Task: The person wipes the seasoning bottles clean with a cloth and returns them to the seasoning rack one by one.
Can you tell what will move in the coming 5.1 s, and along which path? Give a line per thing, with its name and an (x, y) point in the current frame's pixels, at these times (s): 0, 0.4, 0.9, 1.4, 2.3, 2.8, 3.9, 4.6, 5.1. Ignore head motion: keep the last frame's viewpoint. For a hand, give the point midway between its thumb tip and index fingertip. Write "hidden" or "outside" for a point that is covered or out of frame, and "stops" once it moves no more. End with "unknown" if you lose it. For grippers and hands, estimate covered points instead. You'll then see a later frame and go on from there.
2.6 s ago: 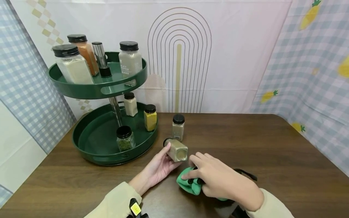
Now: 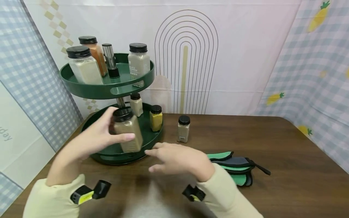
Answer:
large jar of tan seasoning with black lid: (128, 130) (100, 131) (105, 133) (119, 135) (132, 137) (142, 134) stops
small bottle of beige seasoning with black lid: (184, 129) (184, 129) (184, 129) (184, 129) (184, 129) (184, 129) (184, 129) (184, 129) (183, 149)
green cloth with black trim: (232, 168) (232, 168) (232, 168) (232, 168) (232, 168) (232, 168) (232, 168) (212, 167) (220, 162)
left hand: (132, 123) (100, 120) (108, 124) (120, 127) (136, 135) (144, 134) (179, 131) (185, 129) (188, 150)
right hand: (148, 160) (116, 165) (133, 156) (139, 154) (148, 148) (156, 140) (206, 153) (215, 163) (212, 148)

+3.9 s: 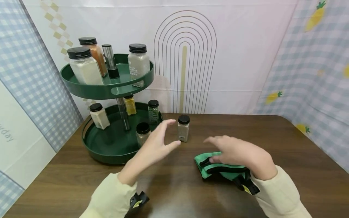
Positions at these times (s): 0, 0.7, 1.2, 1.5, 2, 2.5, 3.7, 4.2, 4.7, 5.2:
small bottle of beige seasoning with black lid: (183, 128) (183, 128) (183, 148) (184, 166) (190, 171) (192, 167) (190, 164) stops
green cloth with black trim: (219, 168) (212, 164) (219, 159) (211, 151) (205, 157) (212, 154) (215, 146) (210, 153) (212, 152) (213, 156)
left hand: (179, 130) (185, 128) (188, 149) (192, 160) (200, 165) (199, 169) (197, 164) stops
right hand: (205, 151) (214, 161) (211, 147) (211, 142) (208, 152) (214, 152) (218, 145) (213, 149) (214, 147) (215, 151)

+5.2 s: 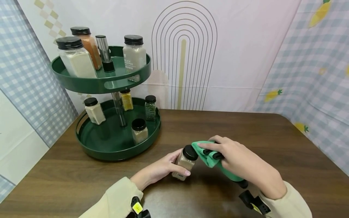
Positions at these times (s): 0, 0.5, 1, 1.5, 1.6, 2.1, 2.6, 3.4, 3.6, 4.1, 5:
green cloth with black trim: (210, 156) (203, 159) (206, 155) (207, 153) (200, 159) (207, 154) (209, 156) (200, 150) (197, 153) (197, 167) (200, 150)
left hand: (193, 162) (193, 161) (193, 160) (193, 160) (193, 159) (189, 164) (190, 162) (188, 153) stops
right hand: (213, 149) (207, 150) (207, 149) (209, 146) (205, 149) (208, 147) (213, 150) (205, 144) (201, 149) (202, 164) (205, 145)

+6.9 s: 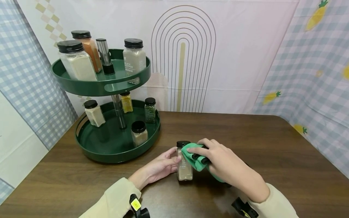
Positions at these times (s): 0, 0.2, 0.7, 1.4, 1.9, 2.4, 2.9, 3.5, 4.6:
green cloth with black trim: (197, 157) (197, 163) (200, 178) (204, 159) (203, 177) (198, 151) (191, 157) (197, 181) (193, 154)
right hand: (201, 154) (201, 159) (204, 172) (208, 155) (207, 170) (201, 146) (195, 157) (200, 174) (199, 151)

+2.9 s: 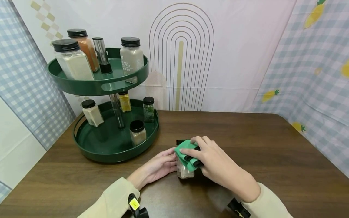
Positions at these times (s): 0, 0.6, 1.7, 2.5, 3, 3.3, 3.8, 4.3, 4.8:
small bottle of beige seasoning with black lid: (183, 167) (181, 156) (182, 164) (181, 153) (182, 155) (183, 156) (182, 162) (180, 155) (182, 157)
green cloth with black trim: (190, 156) (196, 180) (192, 153) (192, 169) (197, 179) (201, 157) (192, 155) (192, 169) (201, 157)
right hand: (194, 156) (199, 173) (198, 150) (196, 166) (202, 173) (203, 151) (195, 150) (199, 168) (205, 152)

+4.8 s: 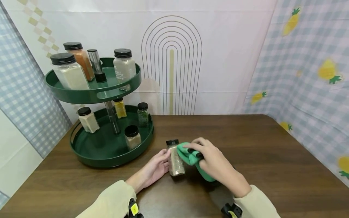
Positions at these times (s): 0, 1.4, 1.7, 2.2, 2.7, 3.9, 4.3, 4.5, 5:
small bottle of beige seasoning with black lid: (175, 159) (176, 159) (175, 159) (174, 156) (173, 152) (171, 154) (174, 153) (177, 155) (174, 152)
green cloth with black trim: (193, 157) (190, 176) (201, 162) (193, 156) (197, 166) (198, 172) (196, 155) (193, 155) (194, 163)
left hand: (174, 150) (175, 150) (173, 149) (173, 145) (172, 143) (172, 144) (177, 145) (177, 146) (173, 146)
right hand: (196, 152) (195, 172) (201, 153) (194, 147) (198, 156) (196, 162) (196, 145) (193, 144) (194, 153)

